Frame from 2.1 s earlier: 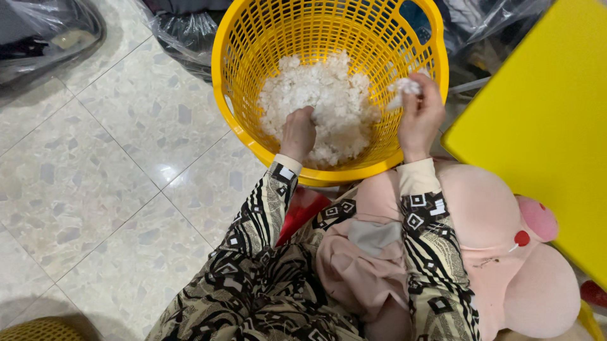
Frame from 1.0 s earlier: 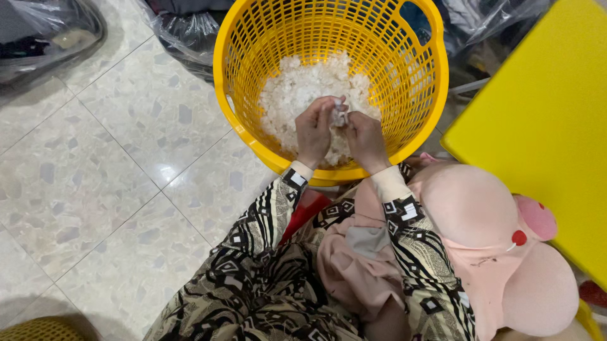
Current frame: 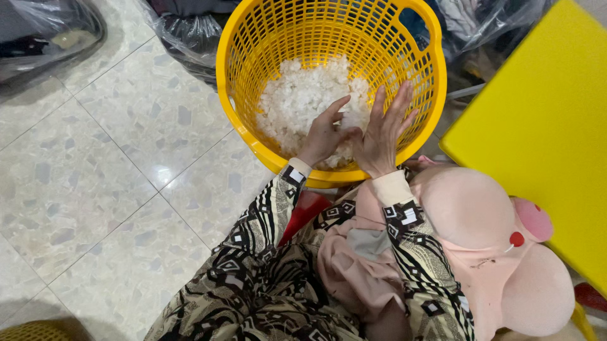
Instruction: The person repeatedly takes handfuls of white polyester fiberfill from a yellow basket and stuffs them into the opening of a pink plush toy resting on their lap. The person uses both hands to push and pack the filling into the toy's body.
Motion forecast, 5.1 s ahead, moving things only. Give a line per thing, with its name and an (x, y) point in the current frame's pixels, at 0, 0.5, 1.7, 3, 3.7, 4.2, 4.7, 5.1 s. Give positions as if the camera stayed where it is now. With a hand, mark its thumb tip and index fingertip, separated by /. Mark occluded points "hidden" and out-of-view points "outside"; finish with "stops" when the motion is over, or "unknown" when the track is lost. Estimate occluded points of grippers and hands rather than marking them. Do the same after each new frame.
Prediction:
pink plush toy: (462, 258) (462, 258) (462, 258) (466, 296) (457, 279) (459, 284) (459, 282) (479, 270)
clump of white fiberfill: (347, 121) (352, 125) (371, 121) hidden hidden hidden hidden hidden
clump of white fiberfill: hidden hidden hidden (435, 314) (444, 317) (438, 314) (442, 340) (471, 218)
left hand: (355, 130)/(349, 95) (351, 133)/(344, 91) (276, 91)/(283, 86) (438, 281)/(426, 278) (433, 312)/(458, 312) (394, 310)/(417, 314) (420, 292)/(454, 297) (441, 191)/(457, 172)
right hand: (351, 122)/(383, 87) (362, 121)/(360, 115) (371, 122)/(374, 120) (460, 329)/(464, 320) (449, 334)/(481, 298) (444, 337)/(475, 302) (450, 338)/(463, 306) (552, 239)/(485, 194)

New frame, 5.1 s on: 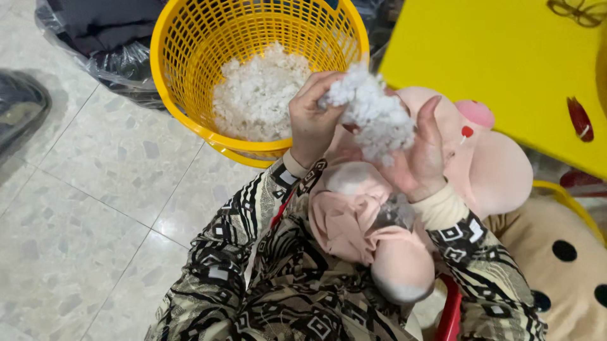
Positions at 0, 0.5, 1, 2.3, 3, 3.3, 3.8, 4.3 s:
clump of white fiberfill: (372, 112) (317, 60) (307, 67) (283, 74) (259, 73) (275, 79) (260, 86) (265, 82)
left hand: (345, 102)/(344, 78) (302, 70)/(282, 42) (244, 60)/(242, 55) (283, 90)/(279, 79) (267, 75)/(263, 64) (275, 72)/(282, 76) (255, 73)/(259, 78) (248, 66)/(255, 69)
right hand: (439, 100)/(381, 90) (320, 47)/(318, 41) (301, 77)/(303, 76) (302, 50)/(304, 48) (286, 67)/(279, 22) (288, 60)/(282, 59) (313, 34)/outside (293, 92)/(290, 90)

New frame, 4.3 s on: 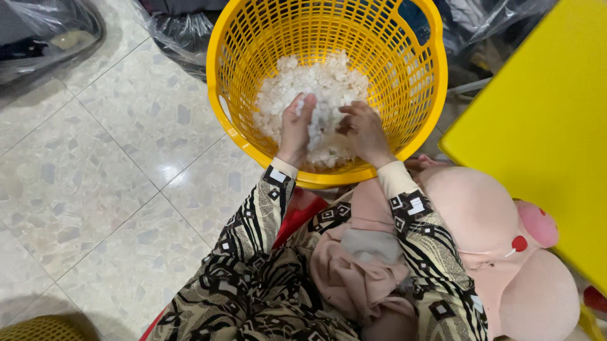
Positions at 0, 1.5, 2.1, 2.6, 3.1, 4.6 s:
clump of white fiberfill: (321, 116) (350, 119) (348, 118) (364, 118) (348, 111) (354, 113)
left hand: (311, 96)/(316, 100) (337, 115)/(323, 73) (327, 116)/(335, 102) (332, 112)/(313, 72) (350, 125)/(350, 114) (337, 127)/(342, 99)
right hand: (343, 130)/(341, 127) (344, 127)/(354, 106) (351, 127)/(344, 123) (349, 121)/(352, 123) (367, 106)/(359, 89) (376, 111)/(371, 105)

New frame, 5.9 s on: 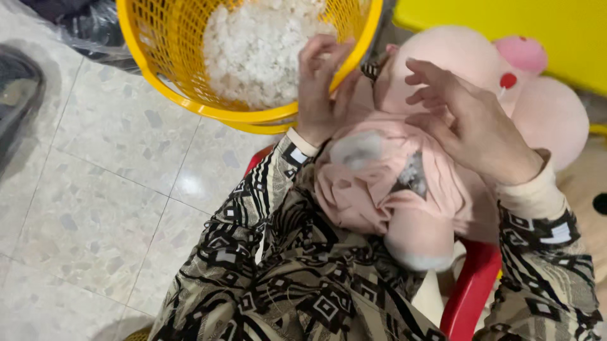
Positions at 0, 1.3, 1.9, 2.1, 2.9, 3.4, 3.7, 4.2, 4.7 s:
pink plush toy: (446, 142) (448, 154) (456, 155) (454, 157) (456, 157) (461, 162) (446, 153) (458, 160) (463, 110)
clump of white fiberfill: hidden (416, 180) (424, 202) (420, 191) (423, 185) (462, 220) (528, 242) (442, 74) (310, 29)
left hand: (354, 75)/(346, 45) (406, 174)/(413, 161) (403, 211)/(414, 205) (404, 197)/(416, 179) (406, 205)/(421, 197) (437, 240)/(455, 236) (485, 250)/(523, 247) (422, 85)/(444, 53) (306, 32)/outside
right hand: (414, 125)/(414, 65) (420, 191)/(463, 144) (428, 191)/(463, 144) (424, 193)/(462, 145) (432, 179)/(457, 142) (427, 173)/(457, 143) (436, 175)/(459, 145) (448, 179)/(457, 135) (324, 13)/outside

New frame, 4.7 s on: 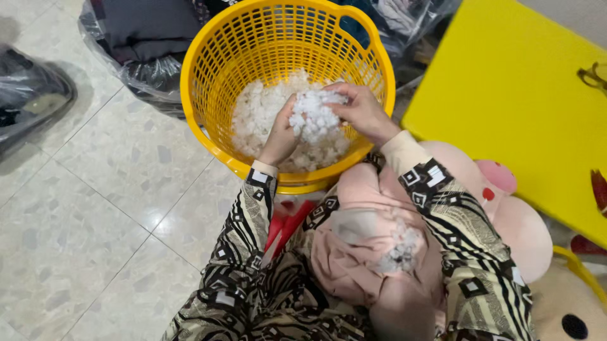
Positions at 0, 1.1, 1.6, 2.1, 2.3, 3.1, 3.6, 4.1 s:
clump of white fiberfill: (315, 114) (270, 98) (290, 99) (277, 101) (285, 102) (320, 92) (336, 95) (326, 101)
left hand: (311, 115)/(303, 86) (277, 93)/(279, 96) (296, 96)/(298, 91) (287, 94)/(289, 96) (289, 97)/(291, 93) (317, 103)/(304, 82) (260, 84)/(260, 81) (316, 105)/(307, 76)
right hand: (328, 105)/(321, 90) (345, 80)/(356, 30) (308, 110)/(303, 86) (356, 61)/(353, 56) (339, 80)/(344, 50) (316, 101)/(314, 95) (326, 103)/(325, 100) (321, 114)/(316, 109)

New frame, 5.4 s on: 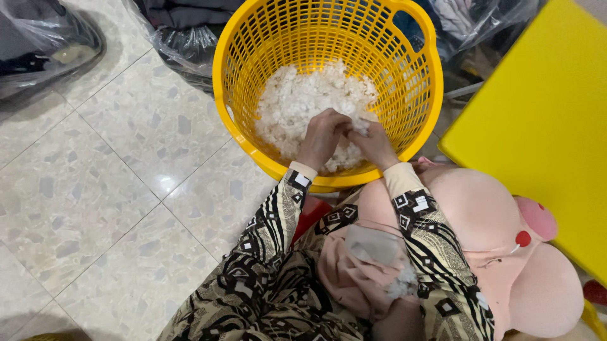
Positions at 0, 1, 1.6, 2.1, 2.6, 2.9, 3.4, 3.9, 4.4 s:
clump of white fiberfill: (358, 125) (352, 112) (352, 124) (330, 120) (341, 128) (342, 133) (355, 111) (367, 118) (370, 124)
left hand: (347, 125)/(350, 120) (359, 124)/(353, 99) (344, 136)/(343, 123) (339, 129)/(332, 114) (350, 135)/(350, 124) (343, 136)/(341, 128) (347, 110)/(350, 98) (361, 115)/(368, 96) (296, 88)/(297, 83)
right hand: (349, 135)/(345, 131) (371, 114)/(372, 89) (411, 97)/(411, 100) (386, 97)/(423, 63) (356, 135)/(345, 121) (394, 111)/(389, 103) (358, 120)/(372, 89) (356, 127)/(356, 114) (357, 129)/(360, 124)

